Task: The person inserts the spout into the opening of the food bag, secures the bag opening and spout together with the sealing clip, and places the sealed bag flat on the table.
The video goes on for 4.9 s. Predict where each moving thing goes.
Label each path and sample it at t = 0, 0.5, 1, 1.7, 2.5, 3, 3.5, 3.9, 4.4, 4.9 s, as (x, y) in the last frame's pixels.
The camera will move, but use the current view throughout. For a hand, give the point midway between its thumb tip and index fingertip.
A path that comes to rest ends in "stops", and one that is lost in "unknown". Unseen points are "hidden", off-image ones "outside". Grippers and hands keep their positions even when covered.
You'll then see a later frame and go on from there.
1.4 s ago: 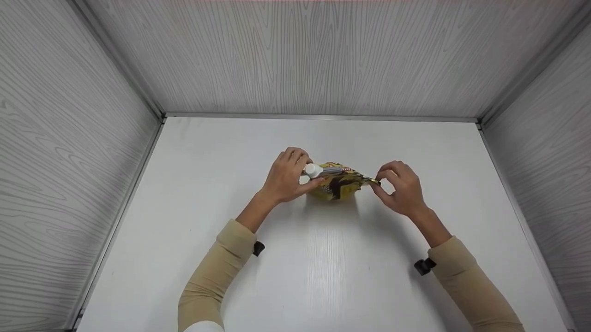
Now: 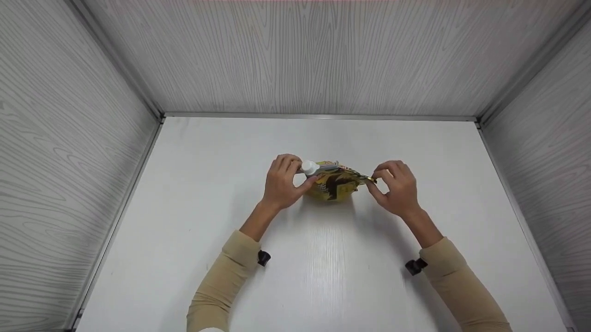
yellow and black chip bag with clip-on spout: (333, 183) (330, 186) (329, 192) (329, 195) (328, 192) (328, 189) (328, 186) (327, 183) stops
left hand: (306, 167) (303, 167) (301, 168) (299, 171) (299, 169) (301, 166) (302, 161) (300, 158) stops
right hand: (368, 174) (366, 173) (365, 174) (363, 176) (361, 173) (357, 173) (356, 170) (353, 171) stops

